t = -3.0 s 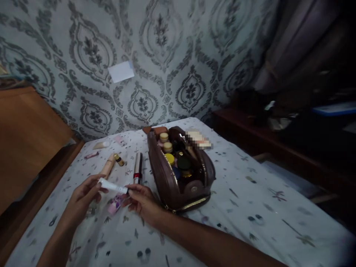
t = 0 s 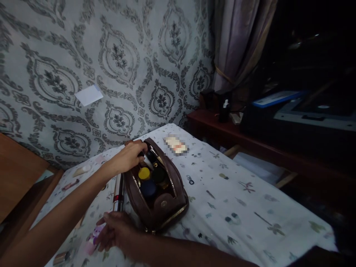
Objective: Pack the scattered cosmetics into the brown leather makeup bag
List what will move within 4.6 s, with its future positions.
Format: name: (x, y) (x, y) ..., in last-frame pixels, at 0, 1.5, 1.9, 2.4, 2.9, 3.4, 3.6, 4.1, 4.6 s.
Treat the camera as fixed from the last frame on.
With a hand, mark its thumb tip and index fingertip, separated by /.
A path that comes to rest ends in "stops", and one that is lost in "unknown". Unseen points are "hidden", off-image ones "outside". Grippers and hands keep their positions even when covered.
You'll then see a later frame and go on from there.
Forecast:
left hand: (143, 158)/(147, 155) (142, 158)/(146, 152) (142, 161)/(144, 156) (143, 156)/(146, 155) (146, 160)/(149, 154) (149, 159)/(150, 155) (148, 156)/(149, 155) (127, 156)/(131, 153) (71, 192)/(73, 191)
right hand: (107, 211)/(98, 224) (104, 212)/(98, 225) (103, 211)/(98, 226) (106, 213)/(97, 226) (105, 214)/(97, 226) (105, 214)/(97, 226) (105, 213)/(98, 225) (97, 223)/(95, 234) (85, 242)/(97, 259)

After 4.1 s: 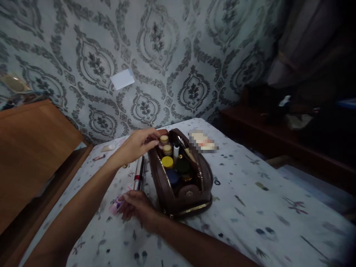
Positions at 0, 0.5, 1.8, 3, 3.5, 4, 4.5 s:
pink and white cream tube: (117, 205) (117, 205) (117, 187) (160, 132) (164, 141) (163, 139) (134, 160)
left hand: (159, 141)/(162, 140) (104, 163)/(105, 163) (120, 187)/(114, 164) (161, 136)/(157, 116) (162, 130)/(163, 128) (158, 125)/(164, 124) (125, 160)/(122, 157)
right hand: (125, 193)/(120, 201) (115, 205)/(122, 221) (113, 214)/(117, 212) (113, 212)/(120, 215) (116, 216)/(119, 217) (115, 213)/(120, 216) (120, 201)/(116, 198)

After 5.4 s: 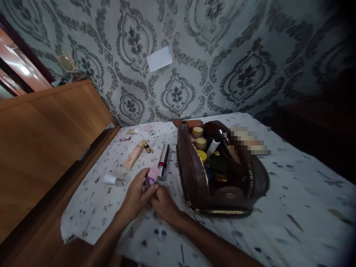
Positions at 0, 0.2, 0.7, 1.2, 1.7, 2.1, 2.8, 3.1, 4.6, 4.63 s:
white tube with silver cap: (113, 180) (113, 180) (119, 177) (150, 123) (181, 126) (183, 125) (180, 119) (175, 122) (182, 120) (182, 120)
left hand: (155, 184)/(153, 170) (133, 175)/(138, 169) (119, 180)/(121, 179) (173, 129)/(166, 120) (209, 124)/(196, 111) (205, 118)/(197, 101) (189, 104)/(182, 101) (181, 105)/(172, 104) (193, 103)/(182, 101) (195, 103)/(183, 100)
right hand: (145, 190)/(149, 196) (145, 186)/(147, 192) (144, 188)/(147, 193) (147, 192)/(149, 194) (149, 191)/(150, 192) (147, 190)/(149, 190) (144, 184)/(146, 184) (152, 179)/(151, 183) stops

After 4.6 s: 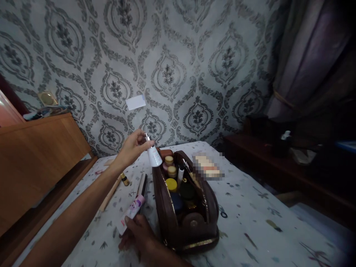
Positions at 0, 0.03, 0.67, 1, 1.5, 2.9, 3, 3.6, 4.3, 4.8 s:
white tube with silver cap: (152, 152) (153, 152) (164, 154) (162, 159) (161, 162) (163, 166) (163, 166) (162, 172) stops
left hand: (155, 142)/(148, 139) (157, 142)/(149, 139) (168, 146)/(166, 140) (167, 153)/(165, 148) (165, 156)/(165, 152) (164, 158)/(161, 157) (164, 158)/(160, 157) (162, 167)/(169, 158) (159, 169)/(170, 160) (160, 173)/(169, 160)
right hand: (128, 217)/(126, 221) (128, 217)/(126, 221) (122, 212)/(121, 225) (121, 212)/(121, 223) (122, 211)/(121, 222) (125, 214)/(124, 223) stops

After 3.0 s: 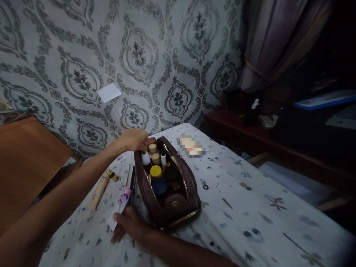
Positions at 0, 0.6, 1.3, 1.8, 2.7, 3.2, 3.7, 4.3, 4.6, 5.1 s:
pink and white cream tube: (120, 208) (121, 207) (121, 207) (121, 207) (122, 207) (121, 207) (121, 208) (121, 204) (115, 210) (110, 217)
white tube with silver cap: (145, 156) (146, 161) (145, 162) (146, 163) (147, 166) (146, 167) (147, 167) (145, 163) stops
left hand: (145, 148)/(141, 147) (145, 157)/(151, 147) (143, 159)/(153, 148) (144, 163)/(152, 149) (144, 161)/(147, 158) (144, 162)/(147, 159) (142, 163)/(148, 159) (134, 147)/(137, 146) (113, 186)/(118, 185) (110, 197)/(120, 191)
right hand: (111, 212)/(114, 219) (110, 211)/(114, 218) (109, 210)/(114, 215) (109, 211)/(114, 215) (108, 211)/(114, 216) (109, 211)/(114, 215) (108, 211)/(113, 221) (109, 218)/(112, 218) (106, 226)/(110, 223) (108, 233)/(105, 233)

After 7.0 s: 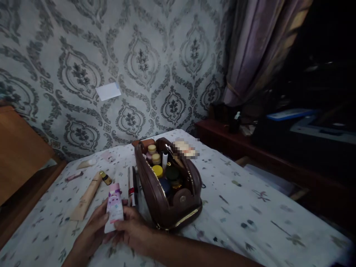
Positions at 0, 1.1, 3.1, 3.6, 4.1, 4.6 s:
pink and white cream tube: (115, 208) (131, 147) (122, 215) (107, 210) (144, 133) (147, 146)
left hand: (113, 211)/(117, 195) (134, 148)/(125, 145) (110, 224)/(112, 207) unknown
right hand: (110, 226)/(108, 214) (108, 230)/(103, 226) unknown

